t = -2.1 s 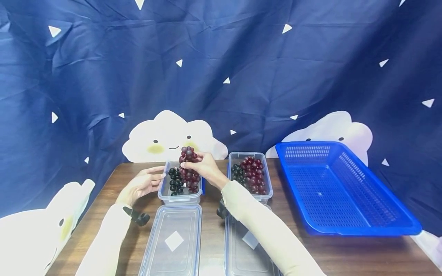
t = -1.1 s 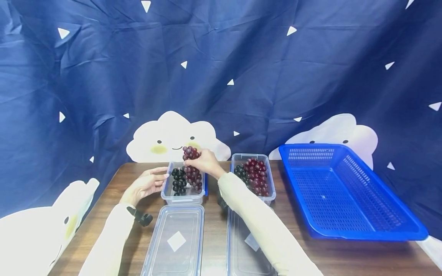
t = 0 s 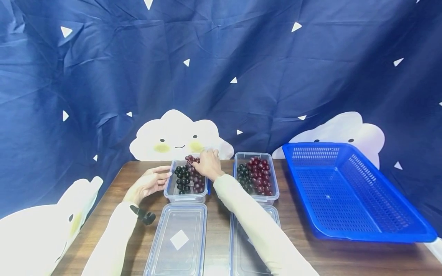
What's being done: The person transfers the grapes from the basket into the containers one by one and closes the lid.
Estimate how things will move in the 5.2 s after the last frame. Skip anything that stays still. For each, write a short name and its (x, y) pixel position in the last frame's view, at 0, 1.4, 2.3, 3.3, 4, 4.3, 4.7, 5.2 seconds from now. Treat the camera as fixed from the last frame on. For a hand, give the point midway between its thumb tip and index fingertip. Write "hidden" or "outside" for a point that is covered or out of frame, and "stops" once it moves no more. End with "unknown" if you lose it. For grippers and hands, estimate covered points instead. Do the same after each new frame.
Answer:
bunch of red grapes: (195, 174) (204, 179) stops
clear plastic lid with diamond label: (180, 240) (180, 240) (180, 241) (176, 224) (186, 157) (187, 153) (188, 161) (186, 162)
left hand: (177, 171) (164, 215) (162, 236) (155, 220) (167, 153) (172, 149) (175, 156) (172, 159)
right hand: (203, 164) (206, 204) (211, 237) (209, 219) (215, 152) (215, 151) (214, 159) (211, 159)

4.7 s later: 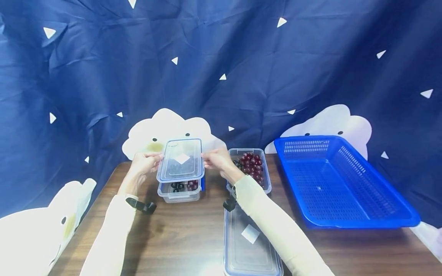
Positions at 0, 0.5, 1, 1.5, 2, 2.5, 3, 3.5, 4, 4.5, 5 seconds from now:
clear plastic lid with diamond label: (182, 159) (180, 160) (175, 147) (175, 157) (179, 165) (179, 169) stops
left hand: (168, 155) (165, 158) (160, 148) (163, 155) (167, 162) (169, 166) (171, 168) stops
right hand: (207, 156) (204, 157) (201, 145) (204, 148) (202, 161) (201, 166) (202, 169) (203, 170) stops

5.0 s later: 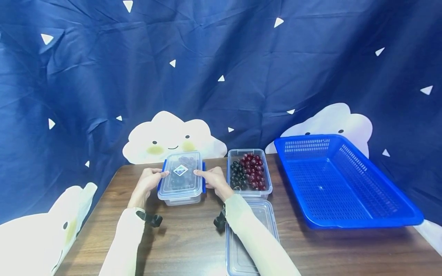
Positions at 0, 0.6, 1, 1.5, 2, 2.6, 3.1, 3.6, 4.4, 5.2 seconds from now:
clear plastic lid with diamond label: (250, 238) (250, 238) (250, 238) (250, 238) (250, 238) (250, 238) (250, 238) (250, 238) (250, 238) (241, 190)
left hand: (172, 172) (172, 172) (172, 172) (172, 173) (172, 173) (173, 163) (215, 202) (229, 231) (231, 238) (219, 192)
right hand: (204, 174) (204, 173) (204, 171) (203, 171) (202, 175) (207, 169) (241, 192) (277, 233) (279, 236) (269, 188)

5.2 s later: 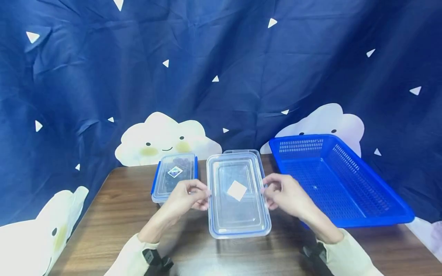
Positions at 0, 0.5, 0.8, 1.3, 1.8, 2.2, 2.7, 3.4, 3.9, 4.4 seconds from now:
clear plastic lid with diamond label: (237, 192) (241, 164) (243, 160) (237, 159) (234, 142) (236, 154) (241, 159) (244, 169) stops
left hand: (215, 194) (222, 164) (225, 159) (221, 158) (217, 145) (221, 151) (227, 159) (231, 168) stops
right hand: (265, 189) (267, 162) (268, 160) (262, 160) (261, 144) (260, 152) (265, 161) (264, 167) (265, 169) (266, 172)

